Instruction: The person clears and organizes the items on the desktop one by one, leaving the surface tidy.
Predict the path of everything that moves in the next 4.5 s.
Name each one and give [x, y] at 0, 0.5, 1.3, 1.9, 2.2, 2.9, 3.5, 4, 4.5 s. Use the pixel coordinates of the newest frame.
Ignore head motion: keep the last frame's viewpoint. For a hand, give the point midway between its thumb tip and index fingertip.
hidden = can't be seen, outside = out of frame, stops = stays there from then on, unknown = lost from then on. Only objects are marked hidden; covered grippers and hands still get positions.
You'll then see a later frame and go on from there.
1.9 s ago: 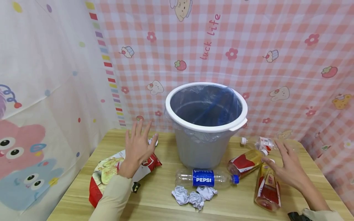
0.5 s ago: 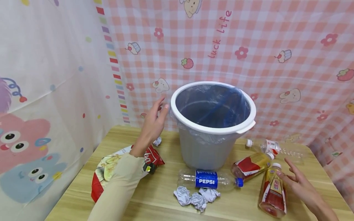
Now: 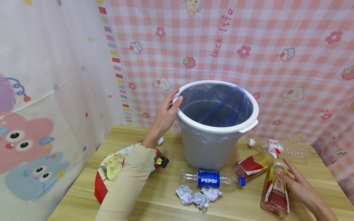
red and gold plastic tea bottle: [276, 191] [276, 191] [276, 191] [276, 191] [276, 190] [278, 185] [282, 174] [282, 165] [283, 152]
left hand: [180, 95] [184, 99] [183, 101] stops
right hand: [276, 162] [274, 165] [272, 167] [272, 167] [272, 166] [274, 162] [281, 153] [285, 144] [287, 132]

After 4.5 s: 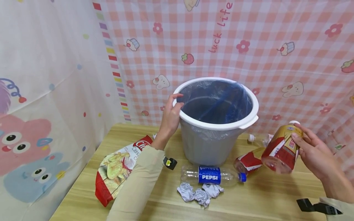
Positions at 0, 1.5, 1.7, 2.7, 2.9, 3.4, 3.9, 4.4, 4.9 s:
red and gold plastic tea bottle: [283, 148] [282, 121] [283, 115] [262, 95] [257, 93] [244, 92] [232, 94] [228, 100] [227, 102]
right hand: [287, 127] [292, 98] [294, 92] [276, 73] [270, 72] [253, 72] [237, 74] [229, 81] [224, 85]

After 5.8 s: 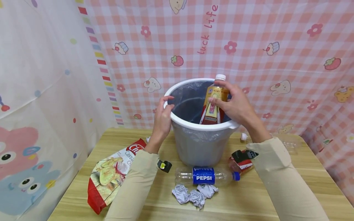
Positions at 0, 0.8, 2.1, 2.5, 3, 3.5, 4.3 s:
red and gold plastic tea bottle: [214, 105] [208, 120] stops
right hand: [209, 92] [208, 97] [216, 92] [231, 93] [247, 100] [252, 114] [255, 130]

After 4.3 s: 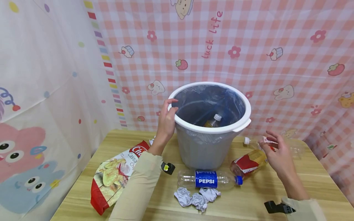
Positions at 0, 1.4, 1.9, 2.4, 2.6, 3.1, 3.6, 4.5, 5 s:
right hand: [259, 134] [257, 148] [256, 147] unknown

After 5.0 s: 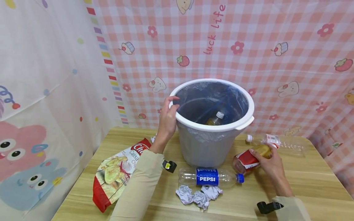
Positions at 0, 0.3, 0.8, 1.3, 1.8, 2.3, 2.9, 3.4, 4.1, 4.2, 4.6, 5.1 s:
red and gold plastic tea bottle: [253, 158] [255, 155] [256, 152] [257, 148] [258, 146] [259, 143] [262, 138] [266, 134] [271, 129] [273, 128] [276, 124] [273, 111]
right hand: [255, 145] [258, 143] [260, 140] [261, 135] [263, 132] [264, 128] [268, 123] [273, 119] [280, 113] [281, 112] [286, 107] [285, 94]

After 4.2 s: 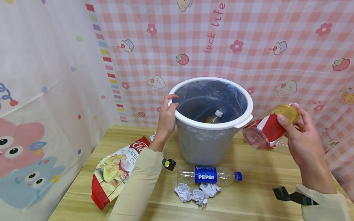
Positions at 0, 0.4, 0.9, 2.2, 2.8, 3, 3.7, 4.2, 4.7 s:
red and gold plastic tea bottle: [271, 126] [274, 122] [272, 110] [244, 89] [231, 89] [230, 89] [224, 96] [223, 98] [221, 101]
right hand: [280, 111] [284, 105] [284, 92] [253, 75] [237, 75] [234, 75] [224, 84] [221, 86] [219, 89]

